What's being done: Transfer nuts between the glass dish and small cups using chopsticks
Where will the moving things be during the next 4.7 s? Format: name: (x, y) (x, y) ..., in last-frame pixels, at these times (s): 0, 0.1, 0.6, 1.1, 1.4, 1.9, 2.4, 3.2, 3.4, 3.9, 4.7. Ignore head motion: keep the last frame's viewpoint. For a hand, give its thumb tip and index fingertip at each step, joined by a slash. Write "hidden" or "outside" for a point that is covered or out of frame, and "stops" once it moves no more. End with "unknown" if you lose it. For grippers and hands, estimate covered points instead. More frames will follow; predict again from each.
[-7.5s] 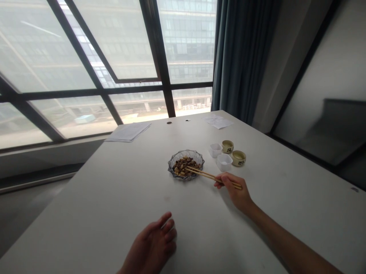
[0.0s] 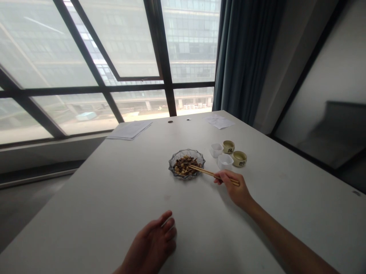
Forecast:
pair of wooden chopsticks: (214, 175) (214, 175) (213, 175) (221, 170) (238, 159) (244, 160) (224, 169) (209, 177) (211, 175) (239, 158) (240, 159)
small pale nut: hidden hidden hidden (195, 159) (214, 144) hidden hidden hidden hidden hidden hidden
right hand: (221, 173)/(215, 177) (221, 172)/(215, 177) (220, 172)/(214, 177) (229, 168)/(221, 170) (246, 158)/(239, 159) (249, 157)/(243, 158) (233, 169)/(225, 171) (218, 176)/(211, 180) (220, 175)/(212, 177) (248, 159)/(241, 158) (249, 159)/(243, 160)

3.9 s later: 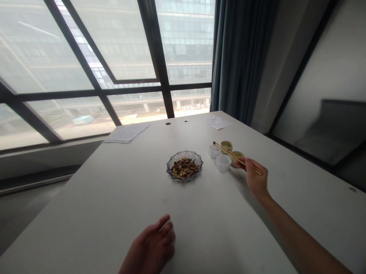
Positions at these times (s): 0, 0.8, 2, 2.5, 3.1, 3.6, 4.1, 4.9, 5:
pair of wooden chopsticks: (237, 158) (238, 160) (209, 176) (210, 175) (209, 176) (211, 174) (239, 161) (235, 162) (229, 165)
right hand: (246, 159)/(239, 159) (247, 159)/(241, 160) (216, 176)/(210, 178) (217, 176)/(211, 178) (217, 177)/(210, 178) (220, 175)/(213, 176) (248, 161)/(241, 160) (244, 164)/(237, 164) (238, 167)/(231, 167)

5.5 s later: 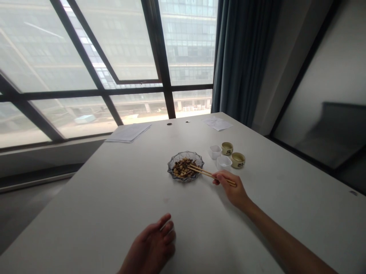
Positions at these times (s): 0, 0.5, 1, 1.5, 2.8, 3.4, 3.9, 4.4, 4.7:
pair of wooden chopsticks: (212, 175) (213, 175) (230, 162) (238, 160) (210, 178) (208, 178) (211, 175) (233, 161) (237, 161)
right hand: (218, 175)/(213, 178) (220, 173)/(214, 176) (238, 163)/(231, 163) (246, 160)/(239, 161) (215, 175)/(210, 178) (214, 176)/(207, 179) (218, 175)/(212, 177) (240, 161)/(234, 161) (242, 160)/(237, 160)

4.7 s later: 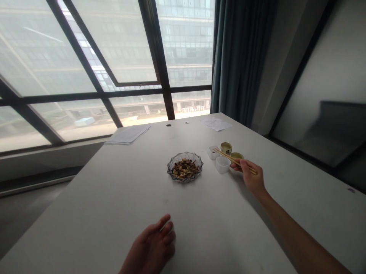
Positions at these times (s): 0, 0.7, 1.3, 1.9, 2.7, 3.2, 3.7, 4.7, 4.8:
pair of wooden chopsticks: (236, 161) (214, 174) (209, 176) (220, 169) (234, 161) (214, 174) (208, 176) stops
right hand: (241, 159)/(236, 160) (221, 173)/(214, 175) (216, 176)/(209, 179) (228, 168)/(220, 168) (243, 160)/(236, 160) (221, 173)/(215, 175) (215, 177)/(209, 179) (214, 174)/(208, 177) (214, 174)/(208, 177)

